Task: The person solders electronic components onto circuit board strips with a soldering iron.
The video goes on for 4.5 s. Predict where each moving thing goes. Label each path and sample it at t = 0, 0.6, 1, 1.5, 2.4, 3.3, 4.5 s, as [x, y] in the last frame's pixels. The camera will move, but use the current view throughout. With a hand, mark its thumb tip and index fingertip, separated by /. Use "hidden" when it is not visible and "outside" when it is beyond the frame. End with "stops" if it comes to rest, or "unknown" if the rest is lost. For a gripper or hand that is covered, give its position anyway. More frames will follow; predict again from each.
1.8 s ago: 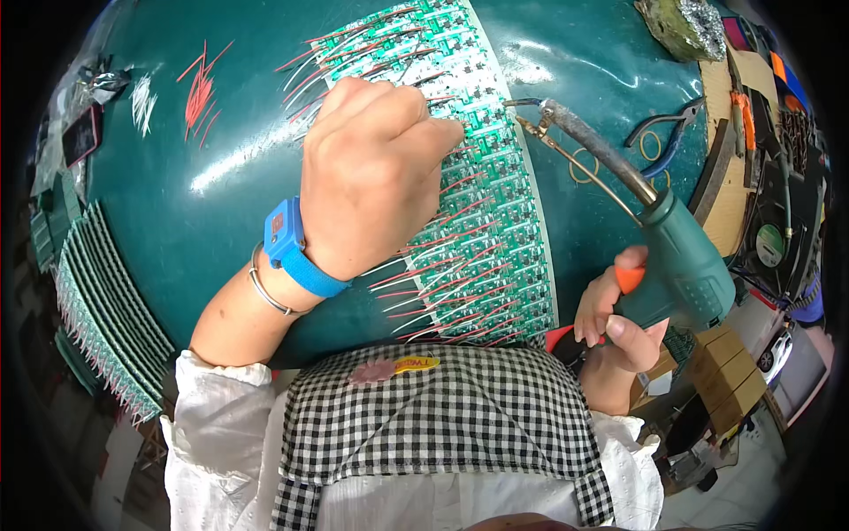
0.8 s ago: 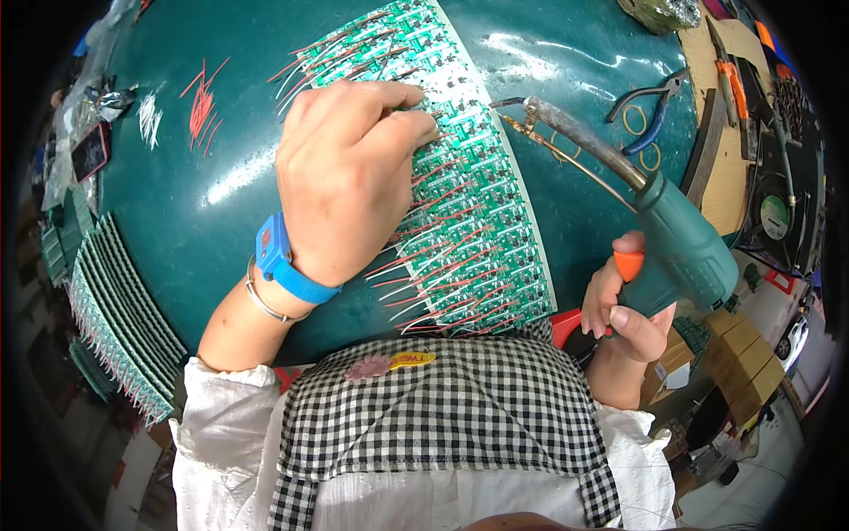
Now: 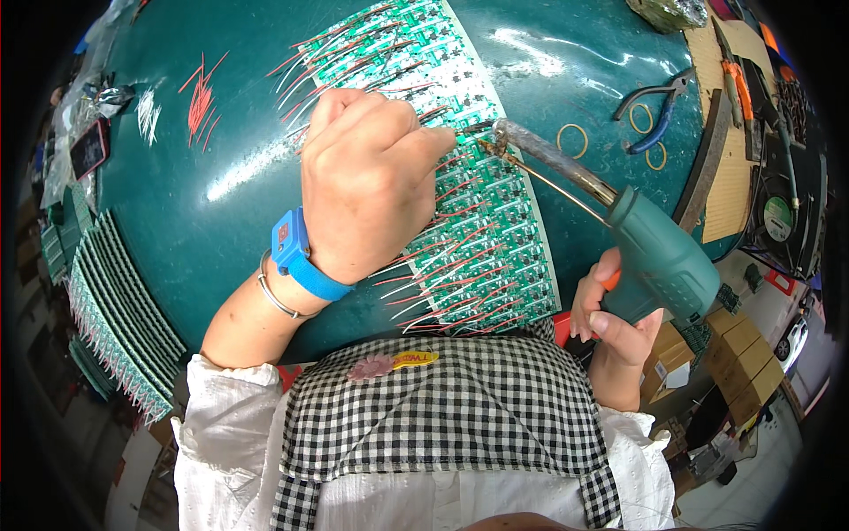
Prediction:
green soldering gun: [650, 242] [670, 236] [670, 243] [655, 260] [645, 260] [666, 257] [770, 199]
left hand: [418, 152]/[445, 143] [426, 148]/[439, 148] [426, 145]/[447, 140] [429, 167]/[453, 160] [430, 167]/[456, 160] [435, 166]/[460, 162] [385, 99]/[384, 96]
right hand: [597, 313]/[603, 259] [617, 311]/[619, 232] [614, 313]/[616, 235] [605, 326]/[610, 261] [591, 330]/[603, 292] [612, 330]/[614, 260] [719, 235]/[726, 163]

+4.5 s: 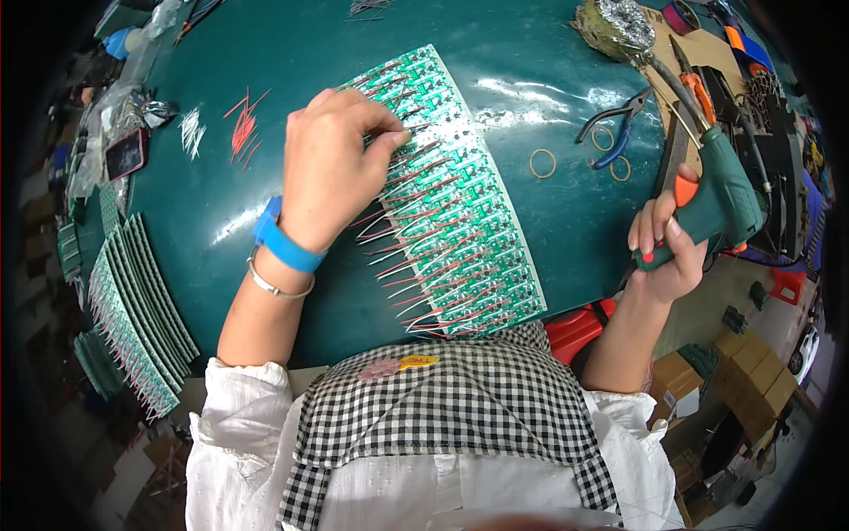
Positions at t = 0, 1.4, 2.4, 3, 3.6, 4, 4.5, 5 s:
green soldering gun: [723, 179] [696, 198] [647, 254] [652, 251] [647, 254] [646, 257] [634, 273] [626, 275]
left hand: [396, 133]/[395, 131] [376, 90]/[362, 89] [424, 153]/[418, 153] [420, 143]/[409, 141] [425, 152]/[415, 152] [409, 137]/[400, 139] [449, 194]/[449, 193] [452, 200]/[450, 201]
right hand: [678, 221]/[680, 160] [654, 254]/[653, 187] [605, 325]/[605, 258] [607, 323]/[606, 253] [602, 327]/[602, 259] [602, 327]/[602, 258] [592, 339]/[593, 272] [583, 343]/[581, 285]

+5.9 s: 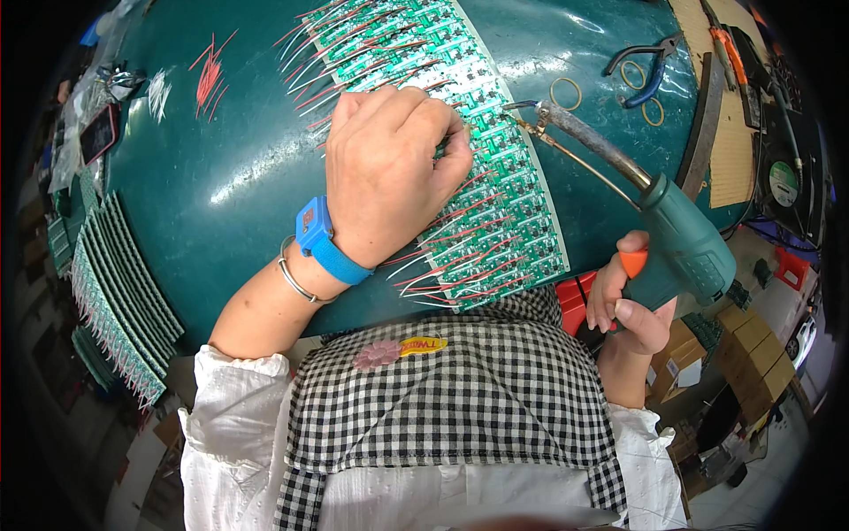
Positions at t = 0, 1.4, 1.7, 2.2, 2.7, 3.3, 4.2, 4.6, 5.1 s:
green soldering gun: [677, 228] [659, 254] [657, 253] [656, 254] [652, 255] [663, 255] [660, 246] [768, 197] [769, 101]
left hand: [456, 129]/[452, 132] [459, 157]/[457, 159] [459, 157]/[457, 159] [458, 155]/[459, 156] [457, 156]/[458, 156] [460, 161]/[458, 163] [454, 157]/[452, 159] [463, 160]/[455, 163] [365, 139]/[358, 139]
right hand: [624, 303]/[622, 237] [614, 322]/[616, 259] [605, 327]/[611, 268] [608, 317]/[618, 274] [606, 316]/[614, 276] [612, 318]/[620, 266] [611, 312]/[613, 245] [720, 259]/[723, 168] [726, 126]/[723, 74]

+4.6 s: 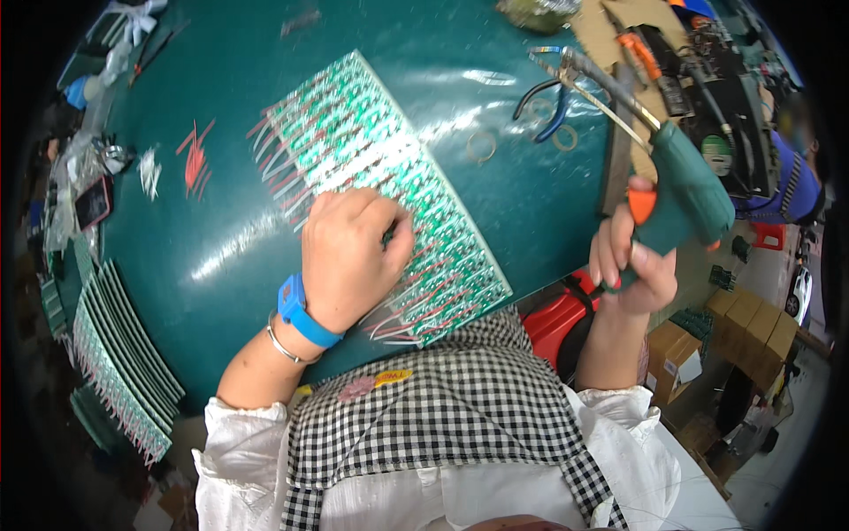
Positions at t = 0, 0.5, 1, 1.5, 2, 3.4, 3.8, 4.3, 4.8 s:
green soldering gun: [682, 173] [673, 83] [642, 145] [641, 179] [637, 169] [616, 185] [518, 239] [607, 271] [593, 275]
bunch of short black wires: hidden [278, 26] [278, 26] hidden hidden [375, 190] [472, 308] hidden hidden
left hand: [404, 218]/[397, 222] [324, 212]/[319, 212] [283, 59]/[272, 41] [320, 37]/[308, 36] [301, 20]/[298, 24] [361, 171]/[374, 171] [455, 279]/[459, 277] [418, 243]/[425, 233] [405, 238]/[419, 227]
right hand: [645, 246]/[633, 165] [633, 125]/[626, 77] [599, 205]/[600, 145] [601, 230]/[604, 174] [597, 224]/[599, 166] [562, 274]/[562, 183] [489, 322]/[465, 253] [575, 337]/[571, 270] [558, 344]/[554, 291]

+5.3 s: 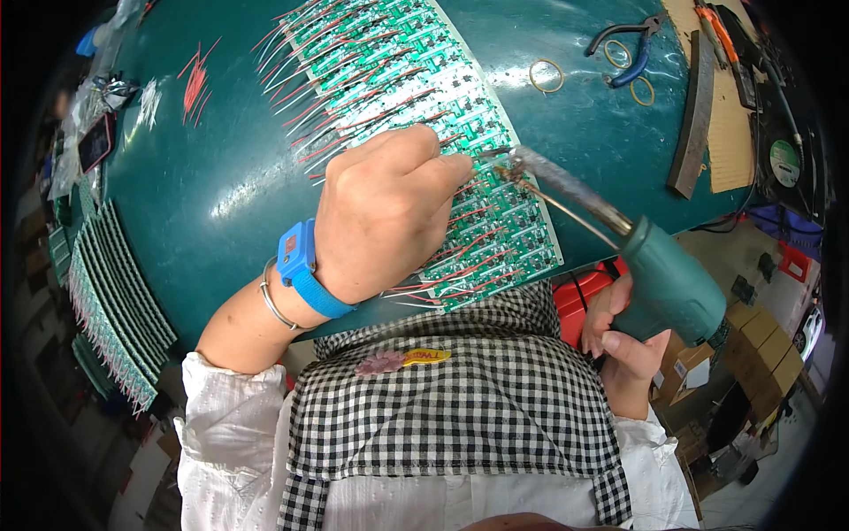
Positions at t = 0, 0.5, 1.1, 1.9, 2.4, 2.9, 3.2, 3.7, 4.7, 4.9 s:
green soldering gun: [661, 268] [653, 271] [678, 267] [666, 289] [656, 289] [656, 288] [651, 288] [652, 286] [672, 298] [661, 302]
left hand: [442, 181]/[462, 167] [440, 182]/[461, 169] [449, 176]/[465, 164] [448, 196]/[475, 188] [443, 209]/[470, 194] unknown
right hand: [609, 335]/[618, 289] [602, 332]/[612, 285] [623, 336]/[627, 257] [611, 359]/[616, 290] [599, 357]/[609, 298] [598, 357]/[609, 302] [598, 353]/[606, 300] [596, 351]/[605, 296] [621, 366]/[625, 303] [610, 360]/[617, 304]

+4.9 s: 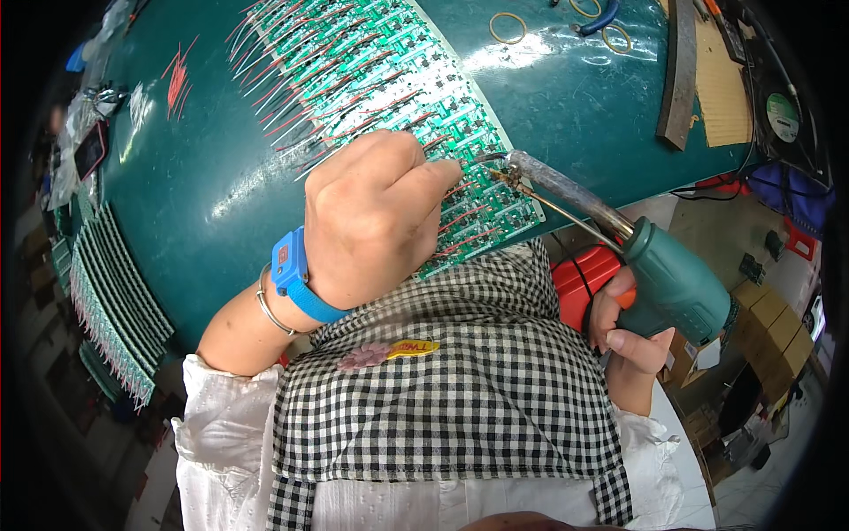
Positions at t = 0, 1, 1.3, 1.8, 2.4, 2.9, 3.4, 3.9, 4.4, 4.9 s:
green soldering gun: [666, 268] [656, 269] [679, 257] [680, 261] [666, 283] [661, 282] [674, 280] [674, 279] [680, 279] [658, 283]
left hand: [428, 184]/[452, 172] [435, 180]/[456, 170] [440, 176]/[458, 166] [430, 178]/[450, 167] [441, 199]/[473, 191] stops
right hand: [613, 335]/[617, 273] [602, 333]/[611, 280] [621, 337]/[628, 262] [627, 342]/[627, 263] [614, 345]/[617, 287] [612, 342]/[622, 300] [622, 344]/[628, 291] [620, 341]/[627, 291] [624, 341]/[632, 296] [614, 336]/[627, 304]

